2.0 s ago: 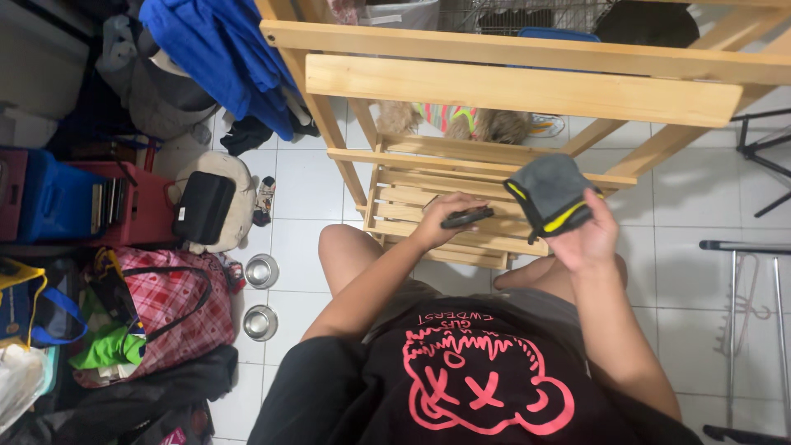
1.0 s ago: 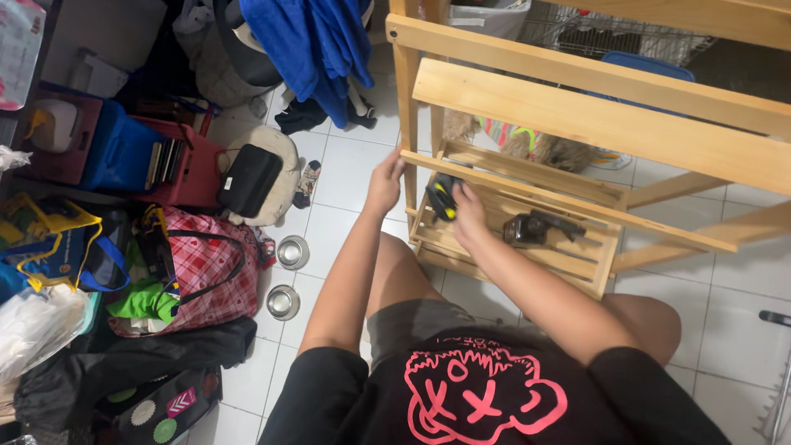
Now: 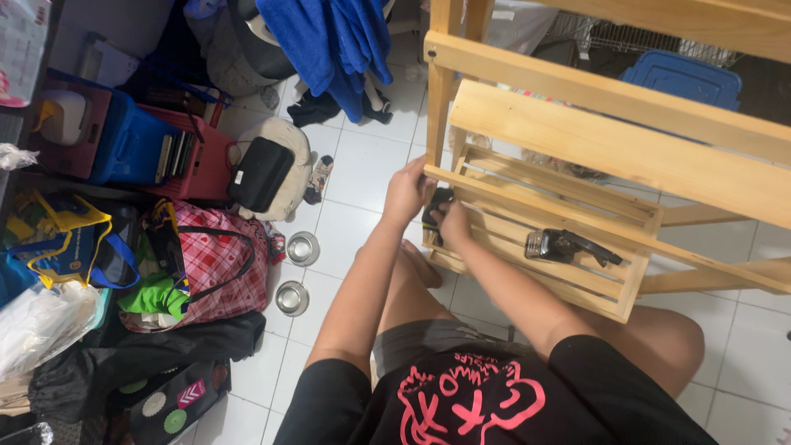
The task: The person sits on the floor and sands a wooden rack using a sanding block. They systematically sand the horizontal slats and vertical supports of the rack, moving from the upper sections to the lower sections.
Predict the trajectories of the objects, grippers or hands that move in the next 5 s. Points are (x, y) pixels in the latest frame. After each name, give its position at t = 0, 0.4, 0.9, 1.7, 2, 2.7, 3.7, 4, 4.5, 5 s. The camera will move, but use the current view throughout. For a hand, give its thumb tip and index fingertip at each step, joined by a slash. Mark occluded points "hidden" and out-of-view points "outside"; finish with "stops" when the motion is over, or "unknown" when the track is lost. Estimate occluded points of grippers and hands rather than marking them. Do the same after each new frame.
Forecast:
gray and yellow cloth: (436, 210) (439, 196) (439, 186) (443, 206) (435, 199) (434, 209) (434, 202) (434, 207) (451, 224) (420, 204)
left hand: (433, 180)/(434, 156) (435, 181)/(430, 156) (428, 180)/(433, 163) (429, 183)/(432, 166) (429, 184)/(437, 166) (427, 182)/(435, 165) (429, 184)/(432, 161) (430, 183)/(433, 159) (422, 190)/(417, 169) (411, 201)/(405, 187)
right hand: (432, 213)/(442, 206) (449, 178)/(457, 172) (447, 182)/(450, 172) (445, 203)/(446, 194) (436, 191)/(434, 183) (436, 213)/(439, 204) (442, 193)/(439, 183) (440, 208)/(439, 192) (454, 218)/(451, 208) (454, 204)/(449, 201)

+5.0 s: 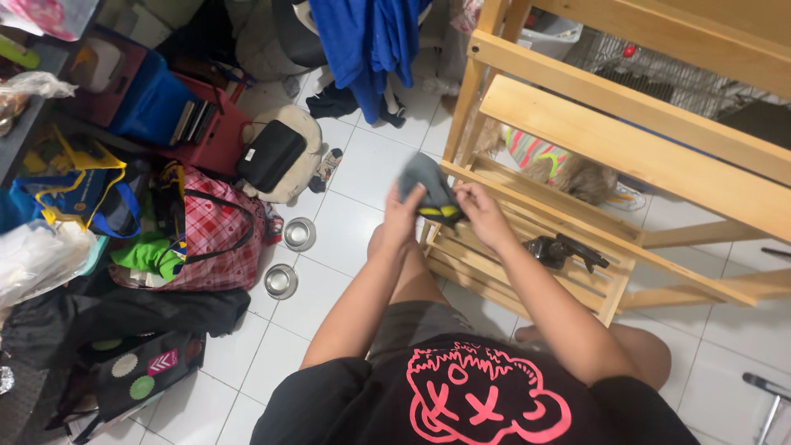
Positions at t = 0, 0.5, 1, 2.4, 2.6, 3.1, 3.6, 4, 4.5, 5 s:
gray and yellow cloth: (429, 189) (443, 90) (430, 153) (439, 101) (435, 139) (429, 185) (427, 210) (427, 216) (425, 167) (437, 66)
left hand: (422, 183)/(418, 171) (442, 122)/(448, 100) (425, 169)/(432, 154) (440, 115)/(444, 107) (432, 147)/(437, 141) (429, 185)/(431, 176) (426, 203)/(432, 194) (425, 197)/(429, 190) (425, 153)/(434, 146) (434, 73)/(438, 49)
right hand: (459, 193)/(455, 191) (461, 149)/(469, 128) (459, 159)/(461, 142) (458, 160)/(460, 137) (458, 160)/(459, 141) (457, 161)/(458, 136) stops

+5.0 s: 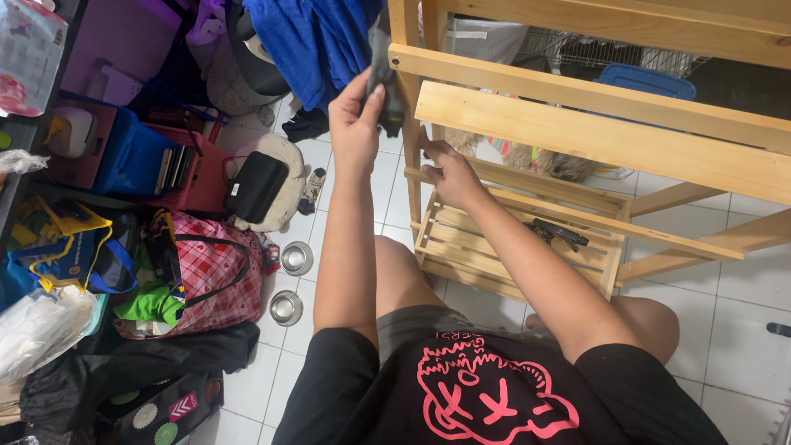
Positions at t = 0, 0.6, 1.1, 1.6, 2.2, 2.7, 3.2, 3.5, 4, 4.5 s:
gray and yellow cloth: (384, 82) (390, 67) (402, 115) (403, 163) (409, 199) (414, 220) (416, 217) (409, 199) (399, 141) (398, 85)
left hand: (382, 88)/(383, 65) (398, 86)/(402, 67) (401, 128)/(406, 117) (406, 168)/(412, 166) (407, 198)/(412, 195) (412, 211)/(417, 210) (410, 201)/(412, 204) (404, 180)/(409, 180) (395, 115)/(402, 110) (396, 91)/(405, 73)

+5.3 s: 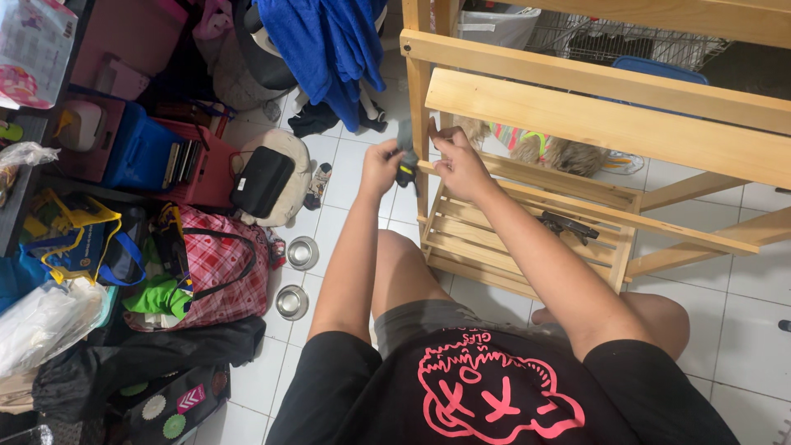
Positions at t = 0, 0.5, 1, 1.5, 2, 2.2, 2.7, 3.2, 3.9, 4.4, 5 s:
gray and yellow cloth: (405, 158) (413, 199) (416, 212) (417, 205) (408, 166) (405, 139) (404, 76) (411, 117) (409, 175) (415, 199) (417, 213)
left hand: (405, 154)/(409, 146) (409, 193)/(411, 185) (410, 207)/(414, 199) (410, 199)/(413, 189) (406, 160)/(412, 150) (400, 135)/(407, 122) (397, 70)/(402, 43) (407, 110)/(412, 101) (412, 164)/(419, 159) (413, 186)/(417, 181) (414, 205)/(418, 200)

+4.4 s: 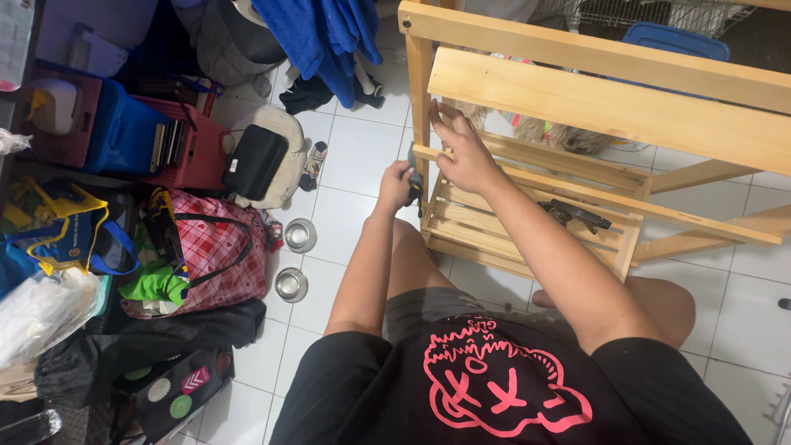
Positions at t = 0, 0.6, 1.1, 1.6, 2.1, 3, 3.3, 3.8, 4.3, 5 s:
gray and yellow cloth: (414, 183) (416, 197) (397, 156) (406, 78) (410, 130) (415, 179) (415, 188) (416, 205) (389, 138) (412, 98)
left hand: (411, 170)/(416, 163) (413, 188)/(417, 183) (391, 147)/(386, 140) (401, 59)/(411, 29) (410, 127)/(414, 113) (412, 167)/(417, 159) (413, 178)/(415, 173) (414, 192)/(414, 186) (385, 138)/(379, 126) (408, 86)/(414, 69)
right hand: (440, 155)/(427, 108) (441, 157)/(429, 106) (446, 158)/(434, 109) (444, 160)/(430, 114) (444, 158)/(431, 125) (445, 161)/(429, 126) (446, 161)/(428, 122) (448, 162)/(426, 117) stops

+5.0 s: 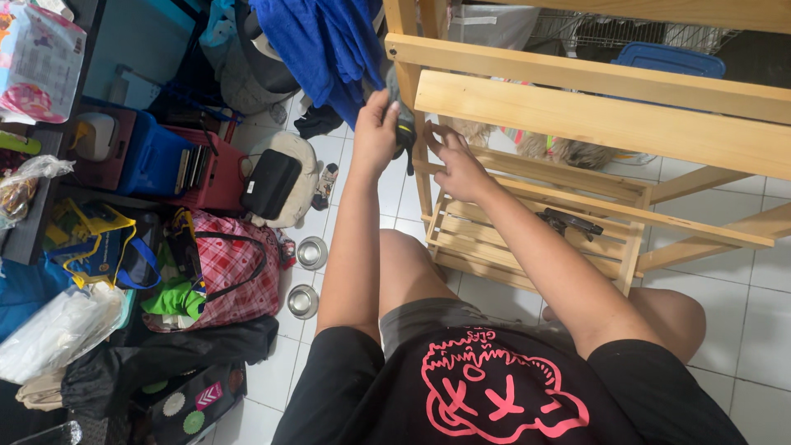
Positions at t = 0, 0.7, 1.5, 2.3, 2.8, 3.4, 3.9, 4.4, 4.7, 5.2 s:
gray and yellow cloth: (402, 115) (404, 179) (419, 201) (421, 215) (392, 94) (409, 171) (417, 197) (423, 212) (421, 221) (423, 227)
left hand: (398, 105)/(403, 90) (409, 162)/(417, 155) (415, 190)/(422, 183) (418, 205)/(418, 203) (384, 98)/(384, 83) (409, 158)/(413, 153) (415, 182)/(420, 177) (419, 200)/(424, 195) (418, 208)/(420, 206) (421, 227)/(420, 213)
right hand: (441, 176)/(422, 129) (441, 174)/(423, 142) (441, 175)/(420, 136) (443, 175)/(423, 131) (441, 179)/(421, 132) (445, 176)/(426, 143) (446, 177)/(426, 142) (446, 177)/(426, 136) (446, 176)/(423, 133) (434, 234)/(438, 201)

